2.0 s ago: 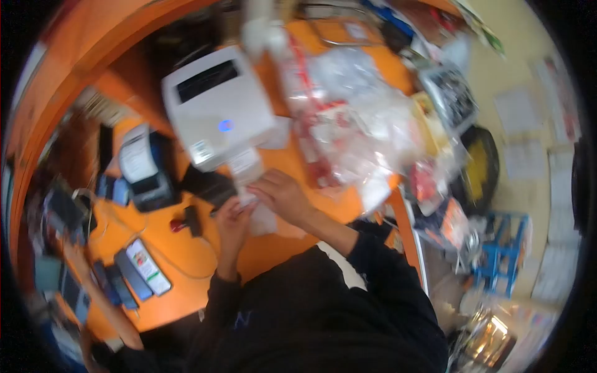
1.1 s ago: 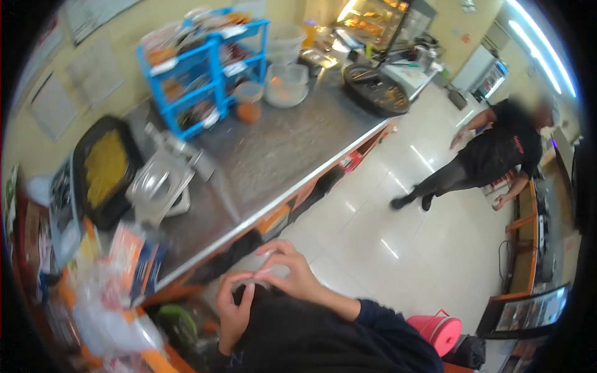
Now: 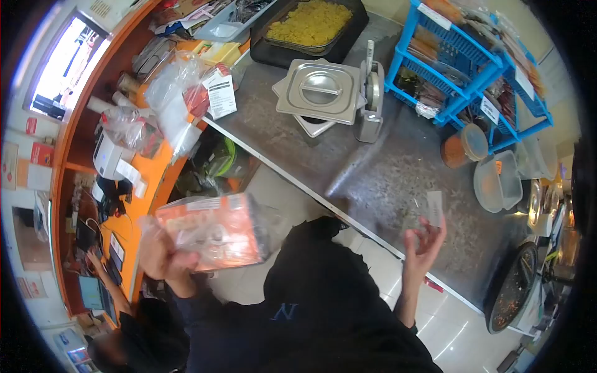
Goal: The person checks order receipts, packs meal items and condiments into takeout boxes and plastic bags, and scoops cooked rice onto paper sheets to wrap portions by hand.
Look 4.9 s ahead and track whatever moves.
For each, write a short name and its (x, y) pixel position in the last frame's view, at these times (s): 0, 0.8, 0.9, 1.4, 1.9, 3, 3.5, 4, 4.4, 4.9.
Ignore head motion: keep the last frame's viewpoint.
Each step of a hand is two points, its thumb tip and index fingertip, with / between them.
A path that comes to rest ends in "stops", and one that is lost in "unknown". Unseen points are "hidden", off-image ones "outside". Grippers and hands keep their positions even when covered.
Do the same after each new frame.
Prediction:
orange takeout box in a clear bag: (210, 233) (415, 189) stops
small white sticker label: (435, 208) (433, 308) (395, 286) (209, 201) hidden hidden (90, 150) (146, 99) (374, 197) (501, 294)
curled white order receipt: (97, 192) (97, 192) (97, 192) (97, 192) (93, 191) (98, 190) (113, 174) (151, 174) (289, 233) (436, 258)
left hand: (203, 256)/(169, 251) (366, 281)/(372, 265) (311, 271)/(306, 251) (141, 212)/(132, 207) (84, 193)/(83, 202) (80, 195)/(82, 197) (83, 192)/(84, 193) (132, 173)/(134, 162) (249, 227)/(269, 203) (433, 266)/(443, 254)
right hand: (407, 232)/(439, 214) (402, 311)/(432, 310) (359, 295)/(396, 285) (200, 237)/(204, 207) (174, 131)/(178, 100) (75, 187)/(65, 181) (87, 167)/(89, 149) (121, 160)/(132, 110) (305, 260)/(353, 202) (480, 300)/(505, 283)

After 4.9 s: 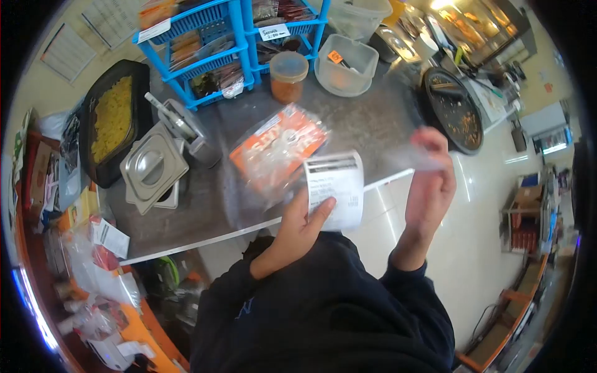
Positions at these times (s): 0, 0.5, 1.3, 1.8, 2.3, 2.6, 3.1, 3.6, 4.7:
orange takeout box in a clear bag: (278, 151) (278, 151) (278, 151) (243, 202) (133, 340) (144, 339) (113, 330) (127, 343) (130, 332)
small white sticker label: (417, 160) (356, 160) (298, 151) hidden hidden hidden hidden hidden hidden
curled white order receipt: (335, 190) (377, 120) (313, 133) (262, 212) (114, 318) (142, 325) (107, 323) (118, 320) (110, 325)
left hand: (332, 203)/(334, 184) (385, 159)/(370, 138) (326, 181)/(309, 156) (249, 255)/(183, 239) (141, 345)/(137, 362) (151, 348)/(148, 360) (114, 335)/(111, 341) (116, 325)/(106, 320) (114, 327)/(104, 329)
right hand: (398, 191)/(410, 148) (373, 148)/(377, 135) (331, 118)/(343, 81) (217, 231)/(193, 210) (133, 361)/(125, 363) (69, 243)/(68, 242) (196, 122)/(214, 126) (201, 140)/(209, 140) (113, 320)/(108, 316)

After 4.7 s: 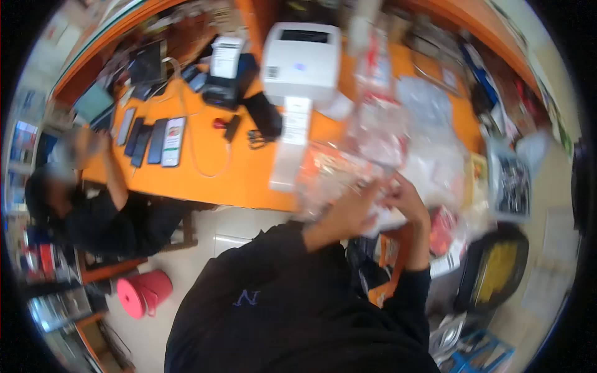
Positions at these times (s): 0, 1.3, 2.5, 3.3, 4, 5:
curled white order receipt: (384, 214) hidden (366, 213) stops
long white order receipt: (225, 58) (215, 69) outside outside outside outside
left hand: (376, 214)/(382, 180) (209, 64)/(213, 64) outside outside outside outside
right hand: (379, 200)/(386, 185) (205, 61)/(218, 60) outside outside unknown

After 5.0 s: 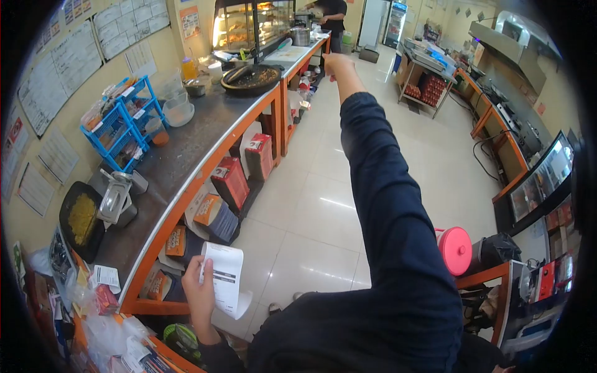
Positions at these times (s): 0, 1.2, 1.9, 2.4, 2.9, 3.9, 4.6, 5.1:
long white order receipt: (225, 279) (215, 279) (231, 285) (233, 276) (202, 362) (211, 163) (137, 139) (142, 159)
left hand: (209, 262)/(210, 265) (200, 264)/(202, 269) (219, 269)/(216, 270) (217, 267)/(214, 266) outside (217, 189)/(203, 173) (141, 151)/(131, 147) (147, 166)/(133, 169)
right hand: (330, 71)/(323, 55) (317, 68)/(308, 52) (238, 116)/(234, 103) (211, 260)/(218, 263) (208, 362)/(205, 362) (203, 126)/(203, 120) (130, 118)/(129, 114) (135, 146)/(132, 145)

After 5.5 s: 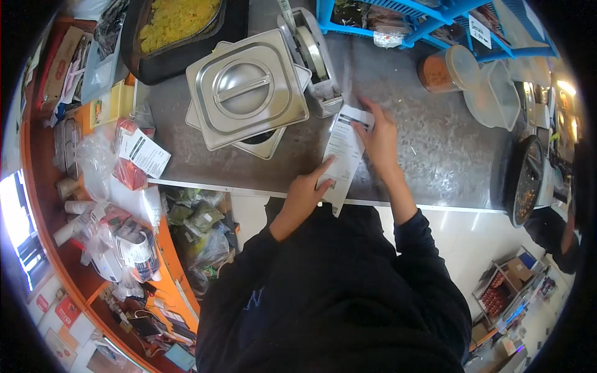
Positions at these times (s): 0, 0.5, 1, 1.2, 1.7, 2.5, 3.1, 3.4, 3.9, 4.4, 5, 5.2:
gray tape dispenser: (313, 62) (326, 58) (331, 72) stops
red takeout box in a clear bag with receipt: (136, 157) (136, 157) (136, 157) (136, 157) (127, 161) (78, 145) (72, 152) stops
empty clear plastic bag: hidden hidden hidden hidden hidden (106, 179) (99, 179) (69, 203) (144, 236) (312, 257) (337, 269) (311, 252)
left hand: (333, 186)/(331, 156) (341, 167)/(327, 131) (324, 175)/(302, 149) (228, 197)/(216, 186) (121, 201)/(108, 203) (107, 173)/(102, 175) (98, 182)/(89, 185) (86, 193)/(82, 197) (108, 204)/(94, 194) (275, 253)/(285, 253) (298, 265)/(299, 268) (298, 261)/(299, 262)
right hand: (354, 123)/(364, 99) (333, 99)/(358, 64) (374, 121)/(406, 94) (371, 155)/(373, 155) (106, 164)/(96, 154) (72, 144)/(65, 144) (98, 179)/(90, 176) (56, 199)/(58, 196) (176, 213)/(168, 208) (377, 243)/(370, 240) (390, 253)/(388, 250) (380, 258)/(391, 254)

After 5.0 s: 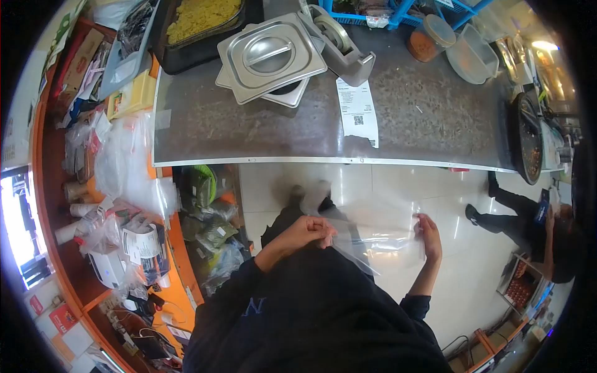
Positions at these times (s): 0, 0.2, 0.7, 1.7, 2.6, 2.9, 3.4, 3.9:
empty clear plastic bag: (371, 238) (344, 209) (330, 214) (315, 256) (373, 256) (325, 216) (275, 217) (120, 143)
left hand: (331, 228)/(332, 233) (332, 220)/(332, 225) (329, 232)/(328, 231) (250, 250)/(248, 255) (258, 229)/(245, 228) (333, 225)/(331, 217) (213, 252)/(210, 238) (101, 159)/(102, 155)
right hand: (420, 219)/(418, 218) (415, 208)/(425, 200) (321, 241)/(328, 230) (375, 238)/(392, 233) (474, 270)/(483, 251) (336, 215)/(338, 202) (348, 162)/(362, 165) (139, 94)/(141, 98)

